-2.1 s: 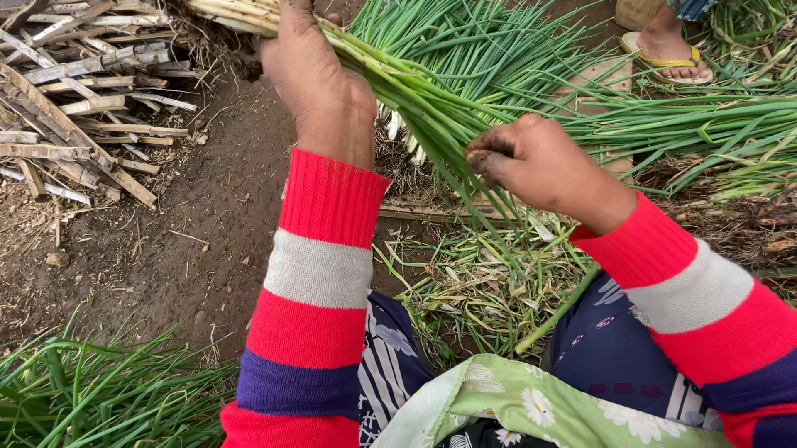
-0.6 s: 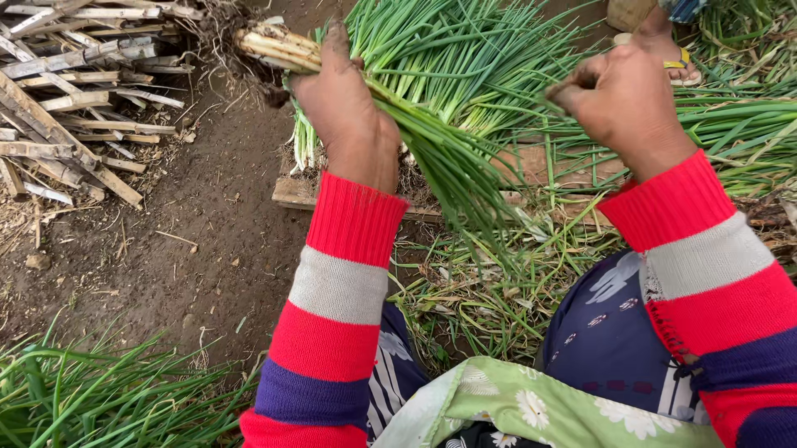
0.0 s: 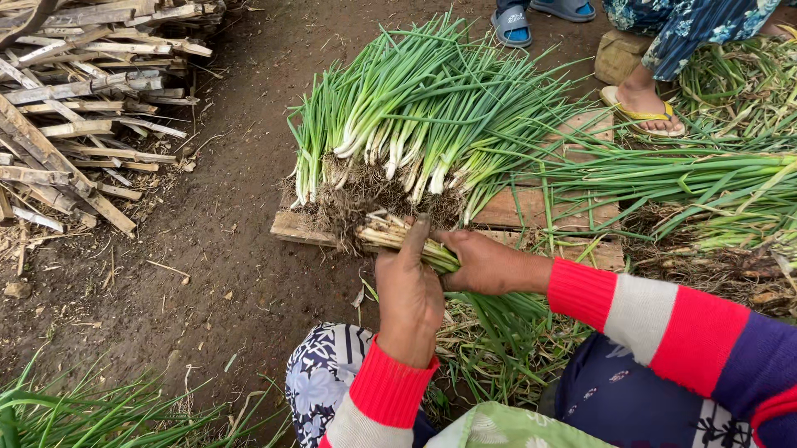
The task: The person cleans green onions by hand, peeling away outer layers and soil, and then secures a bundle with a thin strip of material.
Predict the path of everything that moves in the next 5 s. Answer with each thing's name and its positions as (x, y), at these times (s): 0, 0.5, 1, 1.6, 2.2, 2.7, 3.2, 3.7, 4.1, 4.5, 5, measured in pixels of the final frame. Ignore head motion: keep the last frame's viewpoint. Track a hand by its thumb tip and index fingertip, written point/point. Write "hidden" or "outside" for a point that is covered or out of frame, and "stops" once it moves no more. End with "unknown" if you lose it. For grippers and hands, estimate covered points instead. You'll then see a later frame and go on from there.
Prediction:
peeled green onion bunch: (467, 271) (458, 44) (469, 126) (522, 136) (526, 157) stops
left hand: (428, 213)/(417, 215) (414, 258)/(397, 235) (405, 274)/(387, 257) (399, 293)/(382, 272) (407, 286)/(401, 263) (413, 280)/(403, 261) (410, 252)/(406, 236) (460, 195)/(455, 181) (459, 184)/(442, 161) (455, 186)/(441, 156) (450, 196)/(438, 164)
right hand: (432, 285)/(419, 241) (432, 52)/(422, 57) (446, 156)/(434, 144) (509, 170)/(501, 160) (516, 210)/(497, 175) (513, 203)/(509, 180) (517, 184)/(527, 187) (588, 175)/(590, 180) (556, 107)/(558, 110) (509, 77)/(493, 72) (520, 79)/(510, 79)

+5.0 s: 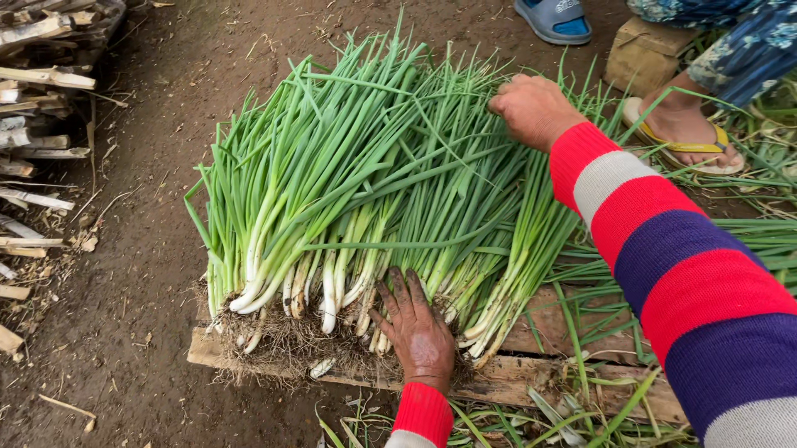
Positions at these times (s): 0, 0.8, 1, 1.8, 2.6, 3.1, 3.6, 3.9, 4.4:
green onion bunch with muddy brown skins: hidden hidden outside outside outside (689, 378) (331, 357) (363, 367) (446, 397)
left hand: (431, 311)/(408, 272) (416, 335)/(383, 285) (431, 362)/(399, 306) outside/(523, 413) outside outside unknown
right hand: (517, 118)/(501, 116) (601, 408)/(583, 409) outside outside outside outside outside outside outside

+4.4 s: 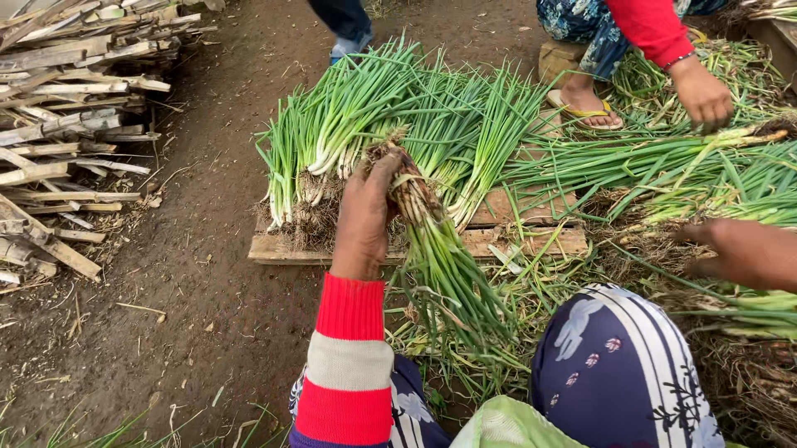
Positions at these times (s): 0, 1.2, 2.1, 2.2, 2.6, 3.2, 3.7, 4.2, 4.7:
green onion bunch with muddy brown skins: (436, 249) (453, 283) (440, 307) (440, 308) (438, 320) (442, 326) (457, 336) (426, 315) (425, 319)
thin tan tying strip: (406, 182) (533, 183) hidden hidden hidden (421, 301) (440, 227) (460, 253) (437, 295)
left hand: (395, 154)/(367, 159) (382, 207)/(346, 220) (346, 225)/(360, 226) (349, 220)/(353, 228) (367, 233)/(346, 250) (366, 256)/(379, 260) (390, 260)/(412, 273) (335, 250)/(343, 240) (352, 248)/(366, 242)
right hand: (683, 268)/(672, 236) (527, 162)/(508, 201) (437, 280)/(431, 270) (435, 286)/(440, 274) (423, 293)/(445, 290) (420, 303)/(444, 287) (424, 208)/(433, 234) (436, 261)/(439, 256) (397, 287)/(403, 292)

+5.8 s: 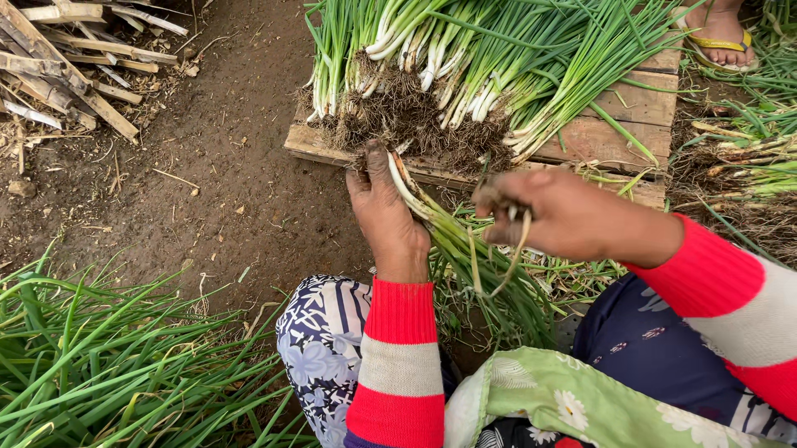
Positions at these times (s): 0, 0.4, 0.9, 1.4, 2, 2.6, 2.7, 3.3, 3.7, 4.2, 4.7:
green onion bunch with muddy brown skins: (451, 236) (450, 234) (469, 230) (474, 241) (487, 221) (474, 235) (473, 236) (495, 233) (473, 244) (467, 249) (467, 260)
thin tan tying strip: (521, 236) (490, 263) (507, 221) (546, 183) (520, 194) (494, 221) (494, 219) (525, 172) (682, 124) hidden hidden
left hand: (378, 131)/(352, 158) (372, 131)/(339, 164) (397, 162)/(394, 155) (431, 173)/(436, 163) (466, 176)/(454, 153) (475, 170)/(426, 155) (470, 171)/(431, 159) (473, 177)/(440, 156) (439, 164)/(416, 163) (427, 161)/(400, 156) (433, 174)/(403, 168)
right hand: (481, 227)/(487, 216) (497, 261)/(498, 248) (466, 213)/(479, 211) (484, 157)/(514, 185) (487, 160)/(507, 177) (466, 208)/(492, 198) (469, 196)/(486, 200) (479, 157)/(484, 175) (603, 59)/(621, 62) (490, 225)/(504, 220) (525, 122)/(530, 92)

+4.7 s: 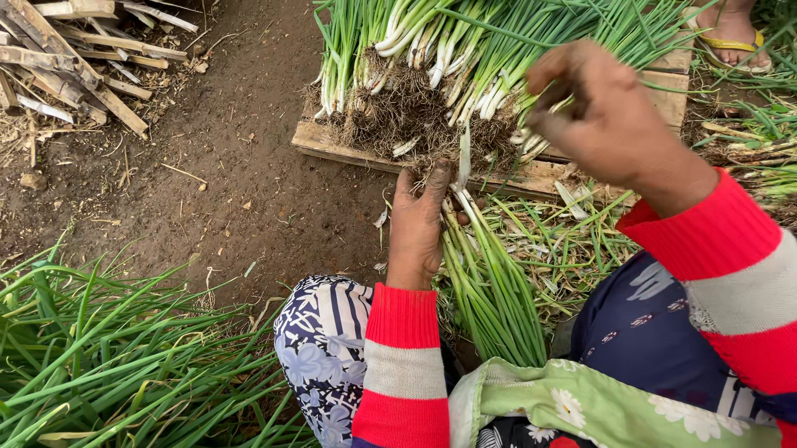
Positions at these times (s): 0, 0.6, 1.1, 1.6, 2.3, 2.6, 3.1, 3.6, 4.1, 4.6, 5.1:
green onion bunch with muddy brown skins: (473, 255) (484, 253) (473, 241) (462, 254) (465, 257) (456, 248) (450, 255) (469, 260) (469, 251) (467, 260) (467, 274)
left hand: (441, 169)/(411, 163) (506, 223)/(470, 163) (466, 193)/(467, 158) (438, 185)/(434, 162) (444, 169)/(406, 169) (442, 178)/(433, 158) (426, 182)/(419, 157) (459, 198)/(456, 172) (418, 179)/(442, 169) (442, 194)/(449, 180) (417, 186)/(437, 173)
right hand: (535, 117)/(540, 88) (477, 177)/(485, 199) (477, 179)/(496, 212) (452, 221)/(467, 253) (482, 260)/(483, 244) (479, 193)/(469, 199) (472, 261)/(475, 256) (471, 230)/(468, 234) (495, 195)/(512, 204) (458, 215)/(452, 212) (463, 258)/(460, 246)

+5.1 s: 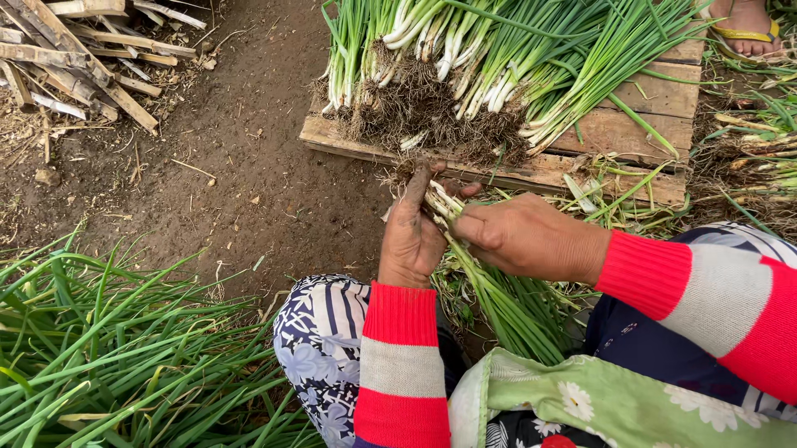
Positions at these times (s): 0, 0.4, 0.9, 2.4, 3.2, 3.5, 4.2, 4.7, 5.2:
green onion bunch with muddy brown skins: (476, 264) (478, 250) (489, 256) (486, 264) (478, 248) (476, 247) (462, 246) (466, 249) (469, 239)
left hand: (425, 176)/(445, 163) (424, 182)/(439, 170) (436, 184)/(439, 169) (429, 176)/(400, 190) (424, 161)/(402, 185) (424, 183)/(414, 183) (404, 192)/(385, 198) (410, 179)/(410, 182) (435, 212)/(422, 205)
right hand: (471, 248)/(468, 235) (485, 153)/(489, 162) (466, 206)/(469, 211) (448, 222)/(461, 227) (454, 214)/(452, 205) (460, 214)/(462, 211) (452, 188)/(464, 185) (439, 218)/(439, 207) (451, 204)/(453, 191)

